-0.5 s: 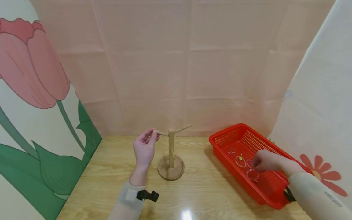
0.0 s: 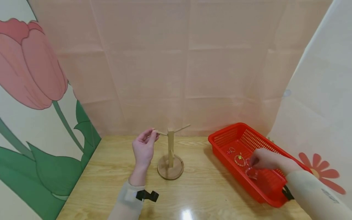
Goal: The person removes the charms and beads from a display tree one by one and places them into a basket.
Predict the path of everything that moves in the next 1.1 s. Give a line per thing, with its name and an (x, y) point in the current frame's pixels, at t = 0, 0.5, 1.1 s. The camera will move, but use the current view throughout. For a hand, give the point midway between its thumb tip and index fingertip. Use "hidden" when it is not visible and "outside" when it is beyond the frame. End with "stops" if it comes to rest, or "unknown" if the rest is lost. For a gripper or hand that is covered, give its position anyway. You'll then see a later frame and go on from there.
right hand: (258, 167) (257, 165) (255, 159)

